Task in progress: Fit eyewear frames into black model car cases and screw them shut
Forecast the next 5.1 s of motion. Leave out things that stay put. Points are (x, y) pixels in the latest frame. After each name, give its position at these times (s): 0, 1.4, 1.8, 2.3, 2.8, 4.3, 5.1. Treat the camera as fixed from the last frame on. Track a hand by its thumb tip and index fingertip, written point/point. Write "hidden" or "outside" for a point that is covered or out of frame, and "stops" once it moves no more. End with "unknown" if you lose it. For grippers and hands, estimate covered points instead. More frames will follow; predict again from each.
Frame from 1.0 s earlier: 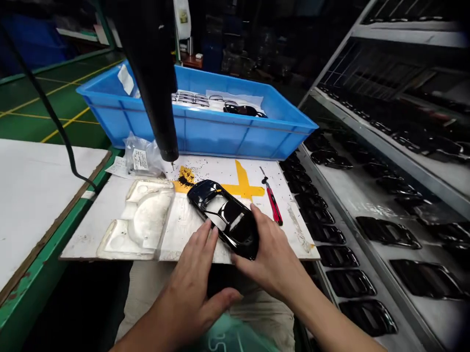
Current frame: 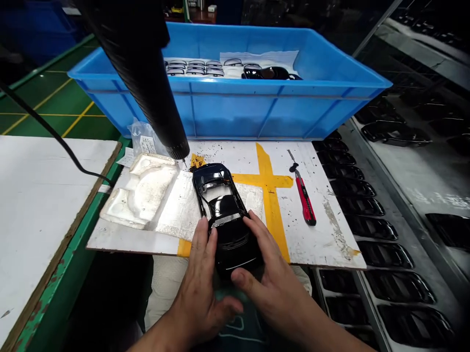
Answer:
black model car shell: (225, 217) (231, 220) (234, 217) (237, 212) (238, 211) hidden (278, 296)
left hand: (240, 310)/(215, 234) (256, 262)/(214, 224) (262, 260)/(214, 225) (266, 255)/(218, 221) (267, 253)/(220, 222) unknown
right hand: (230, 270)/(245, 219) (234, 254)/(239, 217) (240, 250)/(240, 217) (240, 252)/(242, 218) (239, 250)/(242, 218) (316, 264)/(304, 234) (290, 307)/(286, 266)

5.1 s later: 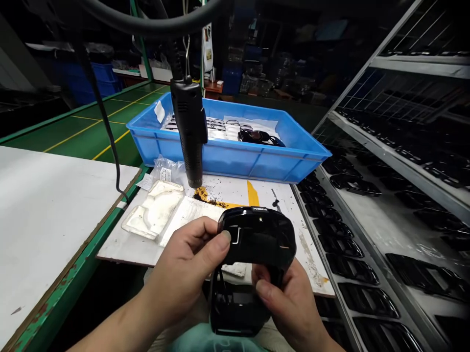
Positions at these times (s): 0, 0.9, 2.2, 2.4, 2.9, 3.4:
black model car shell: (250, 266) (247, 278) (252, 289) (242, 280) (225, 229) (207, 223)
white molded foam holder: (154, 210) (154, 210) (154, 210) (154, 210) (158, 210) (196, 231)
left hand: (230, 236)/(230, 245) (230, 243)/(226, 252) (227, 242)/(225, 222) (213, 238)/(215, 221) (161, 206)/(160, 191) (161, 223)/(163, 210)
right hand: (257, 279)/(258, 263) (255, 280)/(254, 261) (259, 292)/(256, 268) (250, 288)/(248, 264) (234, 249)/(226, 224) (202, 241)/(190, 230)

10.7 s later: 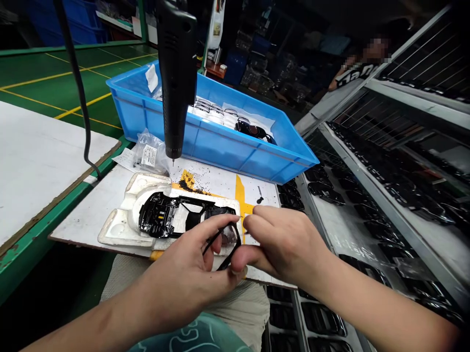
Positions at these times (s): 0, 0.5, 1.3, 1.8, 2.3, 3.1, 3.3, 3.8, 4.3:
black-rimmed clear eyewear frame: (222, 245) (218, 247) (215, 250) (216, 251) (213, 265) (217, 273) (215, 276) (215, 269) (219, 258)
red utility knife: (275, 221) (270, 225) hidden hidden hidden hidden hidden hidden (261, 273)
left hand: (248, 263)/(238, 220) (244, 263)/(235, 225) (237, 270)/(229, 227) (236, 316)/(225, 225) (223, 268)/(233, 248) (225, 266)/(242, 251) (222, 268)/(243, 253) (233, 271)/(242, 249) (227, 249)/(245, 231)
right hand: (229, 256)/(254, 241) (225, 257)/(249, 242) (219, 259)/(242, 245) (236, 249)/(241, 257) (221, 331)/(245, 256) (214, 319)/(245, 283) (214, 340)/(245, 276) (218, 309)/(243, 282) (223, 288)/(236, 271)

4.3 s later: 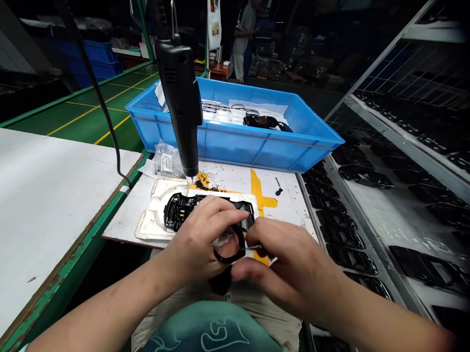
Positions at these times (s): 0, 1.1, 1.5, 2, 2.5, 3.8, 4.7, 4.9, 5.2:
black-rimmed clear eyewear frame: (230, 243) (234, 211) (227, 223) (232, 225) (235, 227) (231, 235) (231, 238) (231, 237) (235, 238)
red utility knife: (260, 249) (274, 221) (258, 241) hidden hidden hidden hidden hidden hidden
left hand: (238, 236)/(252, 218) (241, 241)/(235, 182) (249, 253)/(237, 192) (250, 252)/(240, 195) (250, 254)/(245, 202) (245, 254)/(240, 208) (249, 262)/(240, 209) (231, 250)/(237, 202) (223, 248)/(240, 201)
right hand: (231, 265)/(247, 255) (239, 223)/(255, 241) (229, 257)/(249, 248) (226, 275)/(254, 228) (226, 265)/(255, 235) (221, 274)/(255, 236) (223, 283)/(251, 243) (221, 287)/(257, 246) (233, 303)/(256, 231)

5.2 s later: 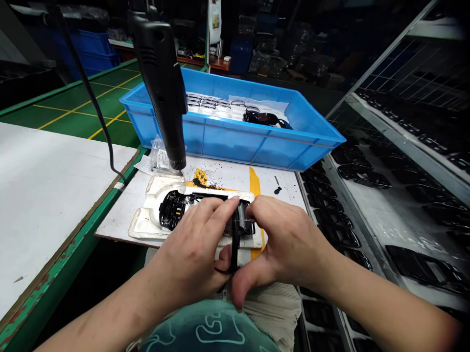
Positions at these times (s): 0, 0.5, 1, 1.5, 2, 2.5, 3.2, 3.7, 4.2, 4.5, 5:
black-rimmed clear eyewear frame: (233, 239) (231, 229) (226, 272) (224, 243) (231, 255) (228, 256) (228, 264) (227, 261) (223, 254) (221, 254) (218, 257)
red utility knife: hidden (257, 233) (251, 254) hidden hidden hidden hidden hidden (277, 255) (274, 258) (270, 264)
left hand: (219, 249)/(238, 200) (227, 237)/(231, 191) (251, 329)/(258, 257) (241, 256)/(226, 210) (237, 262)/(240, 225) (223, 266)/(234, 237) (218, 271)/(233, 246) (230, 264)/(226, 248) (224, 255)/(220, 241) (223, 256)/(217, 243) (220, 257)/(214, 247)
right hand: (229, 309)/(254, 231) (224, 249)/(247, 247) (245, 264)/(241, 276) (214, 300)/(245, 243) (222, 321)/(252, 244) (213, 316)/(250, 253) (210, 331)/(249, 263) (212, 312)/(253, 260) (213, 283)/(252, 260) (213, 290)/(252, 260) (212, 300)/(250, 266)

